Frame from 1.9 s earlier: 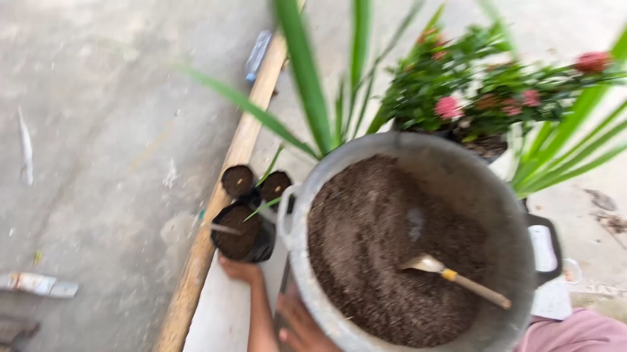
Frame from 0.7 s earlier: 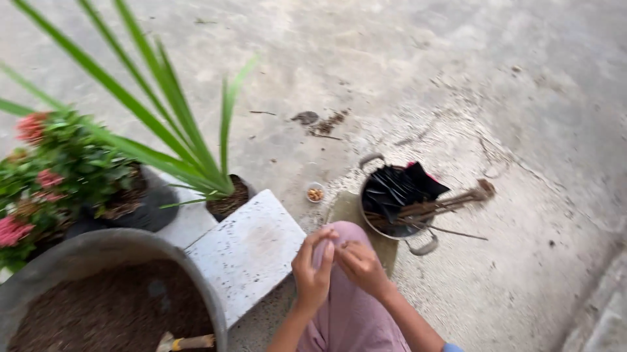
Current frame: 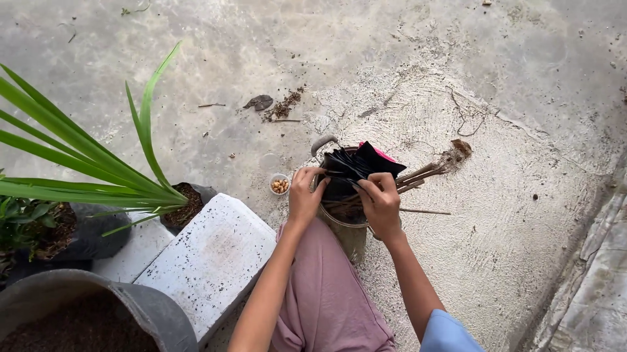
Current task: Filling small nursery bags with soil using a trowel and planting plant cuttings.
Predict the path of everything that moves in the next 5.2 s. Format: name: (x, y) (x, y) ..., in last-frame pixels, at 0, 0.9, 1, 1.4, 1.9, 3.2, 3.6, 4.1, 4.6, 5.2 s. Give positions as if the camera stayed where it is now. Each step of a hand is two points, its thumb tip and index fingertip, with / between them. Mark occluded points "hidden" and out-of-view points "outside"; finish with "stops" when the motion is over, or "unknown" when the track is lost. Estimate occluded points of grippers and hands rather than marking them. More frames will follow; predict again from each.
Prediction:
black plastic nursery bag: (339, 186) outside outside outside outside outside outside outside (97, 351) outside
left hand: (327, 181)/(325, 174) outside outside outside outside outside outside outside outside outside
right hand: (357, 185)/(359, 187) outside outside outside/(108, 344) outside outside outside (154, 349)/outside outside/(100, 337) outside

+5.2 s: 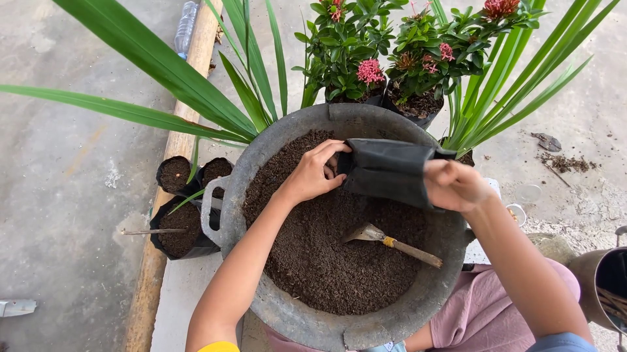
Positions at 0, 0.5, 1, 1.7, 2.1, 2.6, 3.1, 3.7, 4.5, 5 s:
black plastic nursery bag: (389, 171) (389, 181) (392, 183) (371, 186) (375, 176) (361, 155) (353, 150) (368, 158) (375, 166) (376, 165)
small trowel with wooden handle: (391, 242) (391, 242) (391, 242) (391, 242) (386, 237) (410, 174) (397, 169) (395, 193) (408, 209) (404, 156)
left hand: (343, 173)/(349, 147) (340, 179)/(351, 146) (341, 180)/(354, 146) (356, 171)/(352, 160) (342, 165)/(351, 147) (331, 151)/(325, 123) (330, 150)/(318, 119) (347, 168)/(335, 126) (350, 184)/(351, 134) (348, 186)/(350, 135)
right hand: (435, 174)/(393, 158) (405, 191)/(384, 187) (399, 192)/(392, 189) (380, 180)/(375, 169) (396, 241)/(395, 231) (420, 184)/(424, 173) (403, 180)/(409, 180) (400, 197)/(408, 200) (412, 207)/(433, 208) (415, 165)/(434, 157)

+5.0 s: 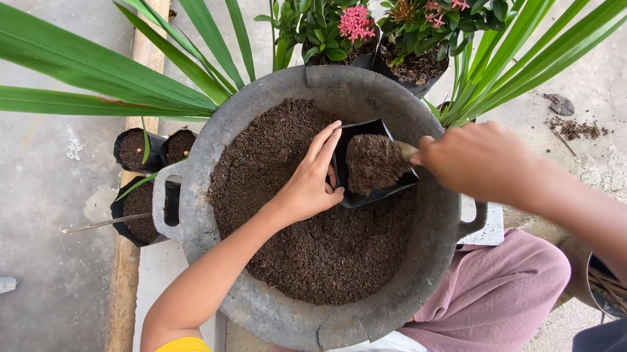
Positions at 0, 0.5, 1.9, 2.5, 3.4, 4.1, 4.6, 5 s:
small trowel with wooden handle: (408, 154) (388, 160) (426, 191) (370, 208) (371, 225) (417, 192) (395, 163) (380, 162)
left hand: (337, 189)/(340, 126) (342, 191)/(333, 128) (342, 167)/(344, 147) (339, 158)/(339, 135) (345, 166)/(334, 168) (336, 190)/(342, 144) (331, 189)/(338, 140) (333, 188)/(338, 139)
right hand: (420, 164)/(444, 154) (417, 177)/(403, 156) (485, 230)/(448, 181) (386, 219)/(381, 212) (392, 230)/(379, 217) (443, 201)/(439, 199) (421, 182)/(406, 159) (397, 172)/(389, 158)

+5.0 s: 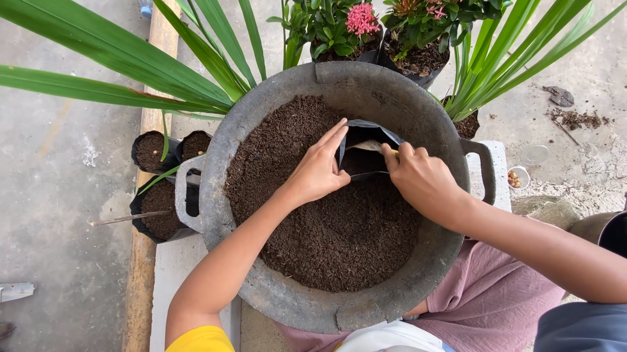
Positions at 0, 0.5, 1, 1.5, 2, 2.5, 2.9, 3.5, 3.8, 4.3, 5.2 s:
black plastic nursery bag: (366, 152) (370, 153) (371, 151) (383, 152) (378, 152) (382, 153) (385, 153) (383, 152) (383, 149) (381, 152) (377, 155)
small trowel with wooden handle: (384, 149) (393, 149) (388, 135) (405, 202) (372, 203) (367, 192) (373, 203) (384, 205) (416, 189) (405, 138) (401, 148)
left hand: (340, 173)/(343, 127) (341, 159)/(345, 125) (340, 161)/(352, 126) (339, 159)/(350, 133) (336, 157)/(351, 134) (338, 158)/(352, 136) (339, 159)/(353, 137) (345, 157)/(352, 136) (351, 168)/(350, 134) (350, 172)/(348, 128) (348, 166)/(346, 128)
right hand: (401, 156)/(392, 144) (411, 159)/(401, 147) (404, 144)/(400, 134) (453, 226)/(417, 186) (392, 208)/(383, 197) (376, 196)/(379, 194) (371, 209)/(375, 207) (380, 205)/(388, 197) (413, 191)/(439, 196) (420, 149)/(419, 134) (421, 158)/(415, 148)

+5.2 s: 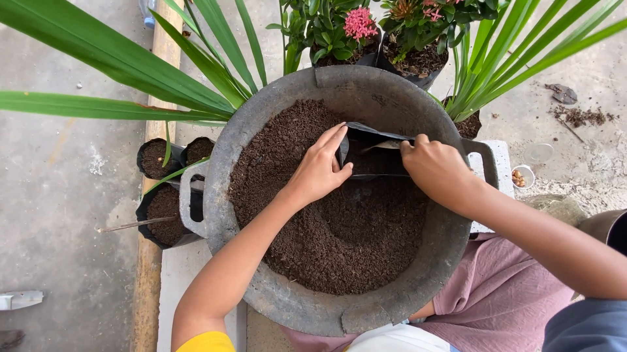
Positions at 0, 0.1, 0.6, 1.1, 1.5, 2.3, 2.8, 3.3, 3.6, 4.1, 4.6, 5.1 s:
black plastic nursery bag: (374, 153) (377, 154) (380, 152) (379, 149) (381, 149) (379, 149) (379, 151) (379, 151) (380, 150) (380, 151) (610, 157) (502, 181)
small trowel with wooden handle: (398, 145) (404, 145) (394, 195) (365, 207) (368, 215) (422, 157) (408, 173) (380, 209) (408, 206) stops
left hand: (346, 164)/(343, 127) (344, 162)/(342, 127) (343, 157)/(340, 125) (342, 157)/(340, 125) (342, 157)/(340, 124) (344, 164)/(343, 123) (343, 164)/(341, 126) (345, 163)/(343, 127) (351, 162)/(349, 137) (344, 160)/(343, 122) (540, 159)/(580, 87) (451, 175)/(471, 144)
right hand: (418, 154)/(413, 144) (433, 163)/(419, 144) (415, 201)/(406, 188) (383, 213)/(385, 211) (386, 216)/(385, 218) (449, 165)/(437, 164) (446, 197)/(423, 172) (391, 213)/(392, 209) (404, 154)/(405, 145) (432, 158)/(408, 136) outside (542, 210)/(533, 178)

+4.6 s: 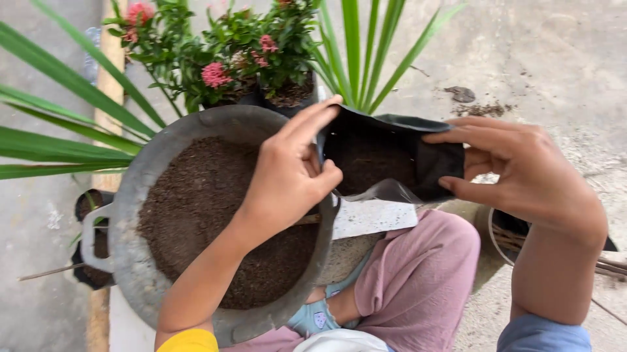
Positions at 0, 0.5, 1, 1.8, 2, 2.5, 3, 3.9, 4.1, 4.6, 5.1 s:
black plastic nursery bag: (387, 156) (388, 177) (394, 187) stops
left hand: (326, 170)/(335, 111) (348, 180)/(358, 149) (310, 194)/(308, 168) (218, 179)/(211, 166) (218, 179)/(210, 166) (213, 181)/(204, 170) (206, 183)/(198, 175) (216, 201)/(205, 185) (239, 224)/(231, 205) (221, 174)/(217, 180) (219, 166)/(221, 153)
right hand: (450, 188)/(429, 142) (421, 197)/(409, 171) (400, 185)/(397, 163) (292, 256)/(290, 237) (291, 258)/(293, 240) (294, 258)/(299, 244) (299, 261)/(307, 249) (306, 268)/(307, 251) (305, 267)/(305, 250) (318, 256)/(315, 234) (324, 220)/(329, 215)

